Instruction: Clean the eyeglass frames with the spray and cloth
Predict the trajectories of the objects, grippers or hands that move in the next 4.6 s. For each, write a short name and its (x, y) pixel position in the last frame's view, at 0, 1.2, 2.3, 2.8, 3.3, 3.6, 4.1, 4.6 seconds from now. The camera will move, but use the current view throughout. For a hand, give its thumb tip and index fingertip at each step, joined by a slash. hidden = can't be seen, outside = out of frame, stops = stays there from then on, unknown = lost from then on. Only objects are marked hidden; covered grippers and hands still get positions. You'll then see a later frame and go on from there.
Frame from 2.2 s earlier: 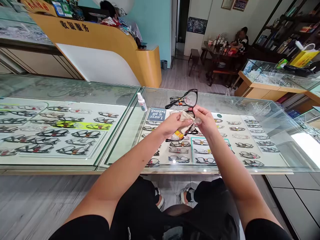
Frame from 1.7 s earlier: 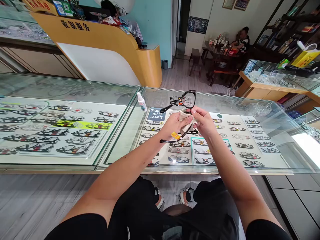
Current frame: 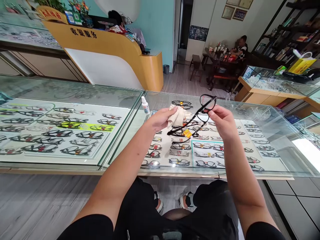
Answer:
round black eyeglasses with yellow tag: (202, 112) (192, 111) (191, 112) (194, 112) (193, 112) (191, 112) (191, 108) (194, 116)
beige cleaning cloth: (177, 117) (182, 118) (186, 121) (189, 121) (189, 122) (185, 119) (183, 117) (182, 123)
left hand: (181, 107)/(182, 113) (187, 109)/(190, 122) (195, 119)/(193, 118) (195, 125)/(196, 118) (192, 116)/(192, 121) (195, 120)/(193, 116) (189, 112)/(187, 119) (189, 113)/(187, 126)
right hand: (208, 112)/(206, 113) (196, 111)/(196, 115) (192, 111)/(189, 114) (196, 110)/(191, 112) (196, 110)/(192, 113) (193, 112)/(189, 115) (198, 113)/(191, 107) (196, 117)/(186, 113)

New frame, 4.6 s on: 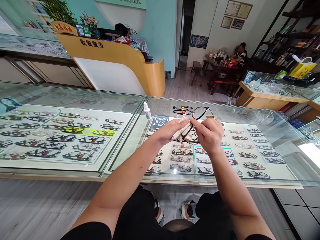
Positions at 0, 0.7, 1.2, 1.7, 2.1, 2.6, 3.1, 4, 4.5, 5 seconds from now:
round black eyeglasses with yellow tag: (195, 122) (196, 119) (192, 123) (189, 125) (187, 128) (187, 131) (187, 130) (188, 127) (184, 129) (190, 122)
beige cleaning cloth: (183, 129) (176, 114) (182, 119) (185, 120) (183, 122) (180, 125) (181, 123) (180, 123) (180, 124) (168, 125)
left hand: (191, 119)/(189, 131) (173, 103)/(179, 107) (184, 112)/(184, 115) (187, 114)/(185, 119) (189, 120)/(186, 120) (191, 129)/(184, 126) (190, 117)/(185, 123) (188, 117)/(185, 120) (186, 113)/(182, 121) unknown
right hand: (198, 123)/(188, 119) (208, 116)/(204, 113) (193, 121)/(193, 124) (188, 124)/(190, 127) (187, 126)/(191, 131) (186, 130)/(190, 134) (187, 128)/(189, 132) (188, 125)/(189, 128) (185, 127)/(188, 131) (193, 121)/(193, 125)

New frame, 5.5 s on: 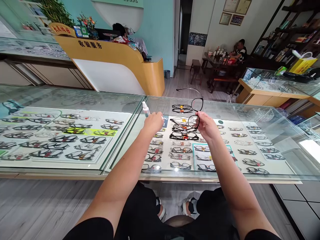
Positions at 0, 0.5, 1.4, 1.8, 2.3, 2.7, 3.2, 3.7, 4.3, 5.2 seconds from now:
round black eyeglasses with yellow tag: (194, 113) (205, 109) (181, 111) (184, 114) (185, 110) hidden hidden hidden hidden hidden
left hand: (162, 119)/(162, 117) (183, 120)/(184, 108) (176, 109)/(173, 112) (168, 105)/(166, 107) (149, 96)/(159, 94) unknown
right hand: (198, 112)/(197, 115) (207, 108)/(205, 111) (208, 109)/(206, 104) (202, 111)/(196, 108) (219, 109)/(210, 104) unknown

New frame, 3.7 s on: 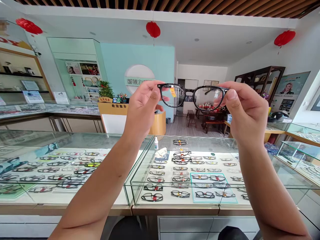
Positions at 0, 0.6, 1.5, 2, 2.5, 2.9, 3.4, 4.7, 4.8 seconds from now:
round black eyeglasses with yellow tag: (191, 96) (192, 97) (194, 102) (190, 105) (186, 132) (183, 140) (181, 143) stops
left hand: (159, 85)/(165, 85) (158, 85)/(165, 88) (167, 93)/(172, 92) (167, 98)/(174, 99) (175, 128)/(177, 127) (175, 137)/(176, 138) (174, 138)/(175, 140) (179, 142)/(180, 143) (177, 142)/(176, 143)
right hand: (229, 92)/(219, 87) (228, 92)/(215, 87) (222, 100)/(213, 88) (212, 104)/(205, 95) (198, 130)/(195, 128) (192, 137)/(189, 138) (190, 142)/(188, 143) (183, 149)/(182, 149) (184, 147)/(184, 147)

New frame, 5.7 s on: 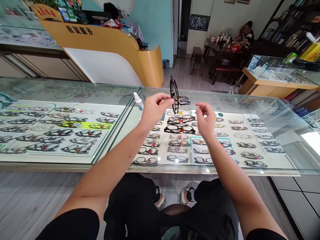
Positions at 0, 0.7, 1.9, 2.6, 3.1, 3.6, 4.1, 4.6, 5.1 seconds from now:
round black eyeglasses with yellow tag: (174, 96) (182, 99) (183, 98) (180, 98) (177, 98) stops
black eyeglasses with red tag: (182, 101) (182, 101) (182, 101) (182, 98) (183, 111) stops
left hand: (175, 99)/(173, 101) (178, 106)/(179, 104) (179, 103)/(179, 100) (182, 99)/(180, 99) (182, 110)/(179, 112) (183, 112)/(181, 112) (181, 111)/(179, 111) (181, 111)/(179, 113) (182, 112)/(180, 114)
right hand: (198, 109)/(195, 105) (202, 100)/(199, 113) (196, 110)/(195, 111) (196, 109)/(193, 111) (186, 115)/(185, 116) (184, 117)/(186, 119) (188, 113)/(190, 116) (199, 107)/(197, 109) (206, 105)/(209, 99)

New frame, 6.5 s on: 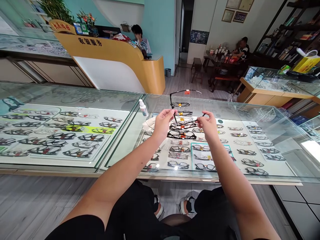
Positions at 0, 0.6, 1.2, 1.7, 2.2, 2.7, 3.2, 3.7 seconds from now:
black eyeglasses with red tag: (176, 109) (181, 112) (193, 115) (195, 113) (195, 114) (192, 115) (183, 122) (182, 125)
small white spray bottle: (143, 108) (143, 108) (143, 108) (144, 109) (156, 110) (163, 115) (170, 119) (171, 120)
left hand: (176, 110)/(175, 112) (181, 114)/(179, 114) (175, 112)/(175, 104) (150, 109)/(144, 106) (149, 92)/(158, 111) (155, 96)/(165, 120) (174, 111)/(170, 128) (177, 114)/(172, 129)
right hand: (198, 118)/(202, 113) (191, 119)/(196, 109) (187, 122)/(184, 116) (193, 120)/(188, 116) (193, 119)/(189, 116) (191, 121)/(186, 119) (186, 127)/(178, 127) (184, 128)/(177, 129)

